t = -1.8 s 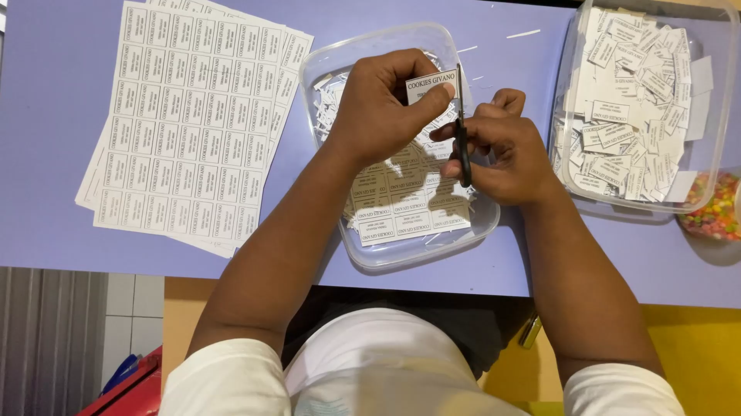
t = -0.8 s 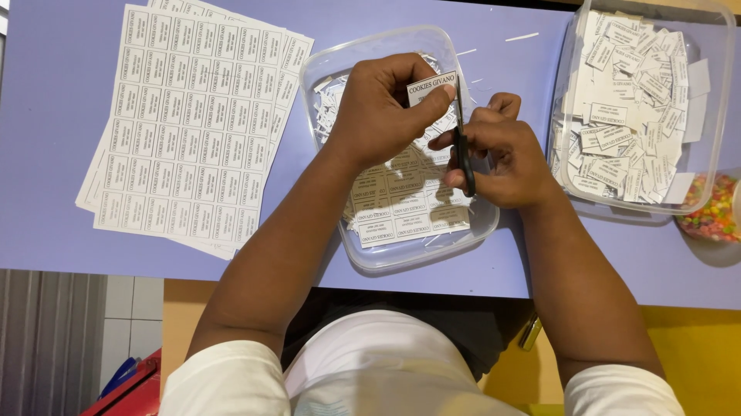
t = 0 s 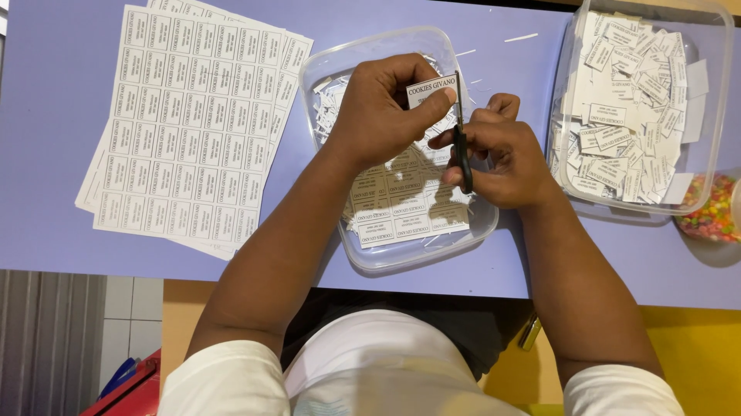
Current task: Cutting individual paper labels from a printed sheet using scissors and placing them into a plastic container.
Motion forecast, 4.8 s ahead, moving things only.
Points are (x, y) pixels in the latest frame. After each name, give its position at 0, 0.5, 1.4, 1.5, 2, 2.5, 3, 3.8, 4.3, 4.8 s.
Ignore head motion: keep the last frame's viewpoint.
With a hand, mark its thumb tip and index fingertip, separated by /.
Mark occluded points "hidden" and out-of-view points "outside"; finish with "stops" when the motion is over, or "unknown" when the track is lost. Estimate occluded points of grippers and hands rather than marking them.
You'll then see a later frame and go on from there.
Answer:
black-handled scissors: (461, 132) (463, 129) (475, 123) (474, 123) (473, 123) (458, 124) stops
small printed paper label: (433, 92) (423, 85) (441, 75) (441, 77) (437, 70) (440, 66) (441, 69) stops
left hand: (451, 93)/(431, 107) (450, 88)/(435, 94) (454, 84)/(456, 81) (453, 84)/(452, 85) (451, 88)/(442, 75) (443, 80)/(435, 89) (447, 85)/(440, 85) (447, 83)/(438, 93) (448, 84)/(437, 96) (449, 84)/(434, 100)
right hand: (439, 179)/(436, 148) (441, 174)/(437, 143) (448, 165)/(442, 130) (449, 168)/(440, 132) (447, 166)/(440, 130) (442, 170)/(426, 135) (445, 171)/(431, 147) (449, 176)/(435, 162) stops

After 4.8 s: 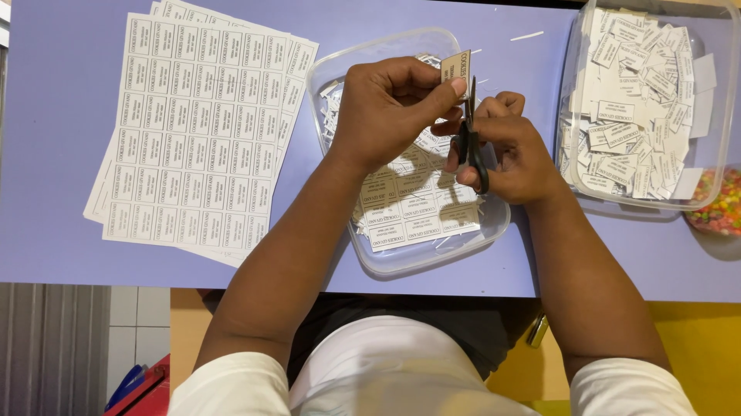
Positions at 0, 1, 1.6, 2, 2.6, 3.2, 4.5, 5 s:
black-handled scissors: (470, 128) (469, 129) (471, 127) (473, 126) (474, 126) (474, 125) (480, 119) (499, 105)
small printed paper label: (456, 74) (453, 75) (456, 79) (460, 82) (462, 88) (461, 93) (422, 82) (497, 115)
left hand: (462, 86)/(446, 103) (457, 82)/(443, 99) (460, 85)/(444, 103) (464, 88)/(448, 106) (466, 94)/(444, 110) (464, 93)/(452, 112) (444, 72)/(422, 82) (508, 130)/(496, 130)
right hand: (456, 180)/(446, 164) (448, 176)/(452, 166) (450, 177)/(448, 162) (455, 175)/(455, 168) (455, 175)/(460, 167) (456, 175)/(454, 161) (462, 167)/(448, 128) (477, 139)/(464, 122)

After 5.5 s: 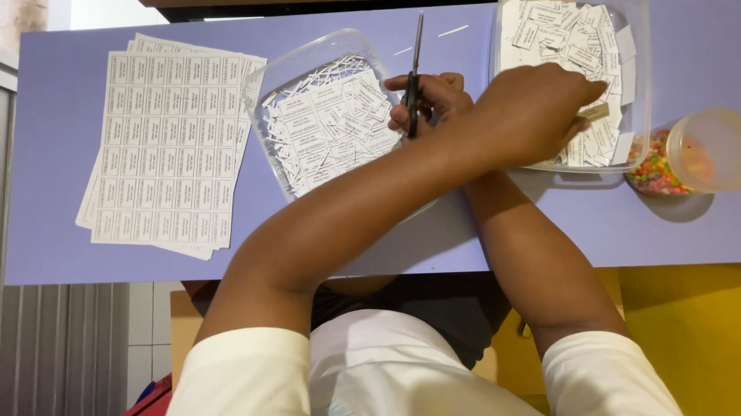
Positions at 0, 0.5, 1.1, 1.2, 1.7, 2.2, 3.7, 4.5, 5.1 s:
black-handled scissors: (413, 79) (441, 47) (434, 51) (428, 51) (401, 71) (390, 85) (386, 96) (394, 98) (387, 102)
small printed paper label: hidden hidden (378, 89) (373, 82) (355, 42) (336, 42) (354, 58) stops
left hand: (579, 123)/(587, 103) (372, 72)/(377, 68) (366, 81)/(373, 69) (364, 78)/(371, 68) (342, 40)/(341, 35) (343, 44)/(332, 41) (359, 56)/(355, 42) stops
right hand: (393, 104)/(392, 84) (418, 69)/(410, 54) (410, 73)/(405, 58) (403, 74)/(399, 59) (376, 109)/(376, 83) (372, 127)/(375, 107) (369, 133)/(376, 130) (374, 140)/(384, 133) (370, 141)/(377, 139)

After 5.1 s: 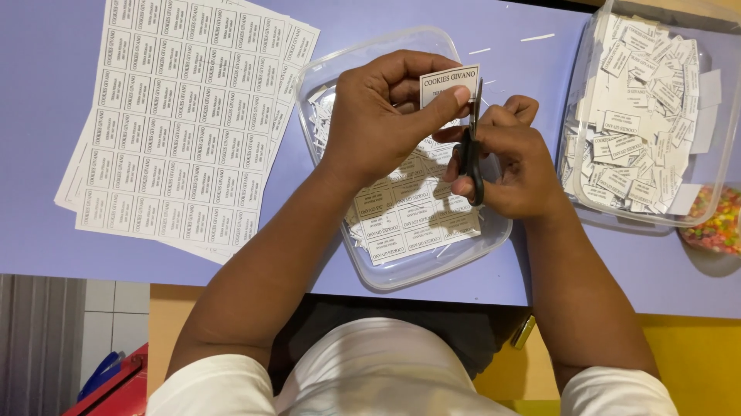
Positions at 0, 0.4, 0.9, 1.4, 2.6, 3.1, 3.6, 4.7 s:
small printed paper label: (449, 88) (451, 97) (447, 97) (435, 82) (450, 84) (452, 83) (452, 92) (457, 105)
left hand: (463, 94)/(456, 69) (465, 102)/(462, 82) (463, 103)/(456, 77) (453, 86)/(443, 78) (458, 100)/(450, 86) (460, 100)/(452, 84) (457, 91)/(436, 111) (462, 104)/(440, 126)
right hand: (451, 186)/(447, 175) (450, 185)/(451, 175) (445, 182)/(442, 149) (447, 181)/(440, 142) (450, 192)/(443, 175) (446, 190)/(440, 155) (447, 192)/(445, 171) (448, 188)/(440, 158)

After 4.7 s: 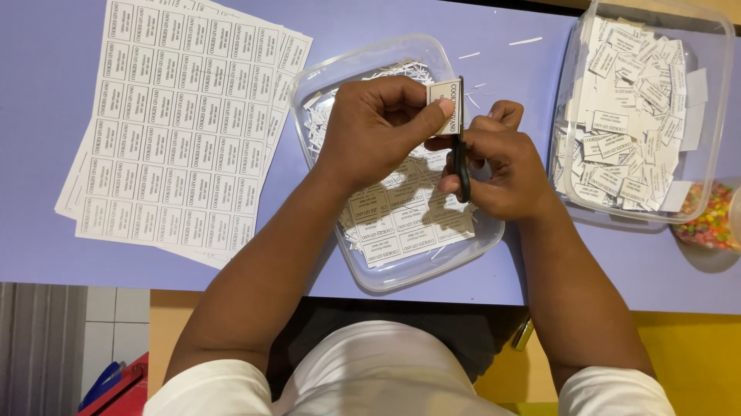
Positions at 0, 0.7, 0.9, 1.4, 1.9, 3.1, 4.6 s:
small printed paper label: (445, 107) (435, 92) (435, 92) (434, 93) (438, 98) (445, 111) (419, 90)
left hand: (449, 106)/(429, 128) (440, 91)/(421, 113) (442, 93)/(417, 117) (441, 93)/(414, 119) (443, 96)/(425, 117) (451, 110)/(421, 133) (438, 93)/(440, 89)
right hand: (440, 189)/(432, 159) (445, 199)/(422, 157) (445, 200)/(424, 160) (443, 201)/(433, 179) (439, 198)/(427, 161) (439, 193)/(430, 156) (437, 192)/(435, 174)

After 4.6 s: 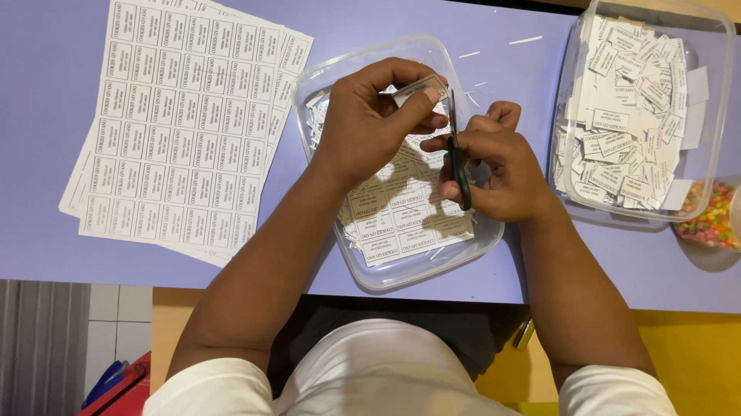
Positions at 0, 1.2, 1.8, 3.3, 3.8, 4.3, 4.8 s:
small printed paper label: (419, 89) (428, 98) (429, 99) (426, 103) (428, 106) (424, 107) (426, 116)
left hand: (438, 92)/(439, 88) (442, 104)/(435, 84) (444, 105)/(438, 86) (441, 97)/(435, 98) (445, 100)/(439, 103) (443, 100)/(438, 106) (445, 109)/(435, 116)

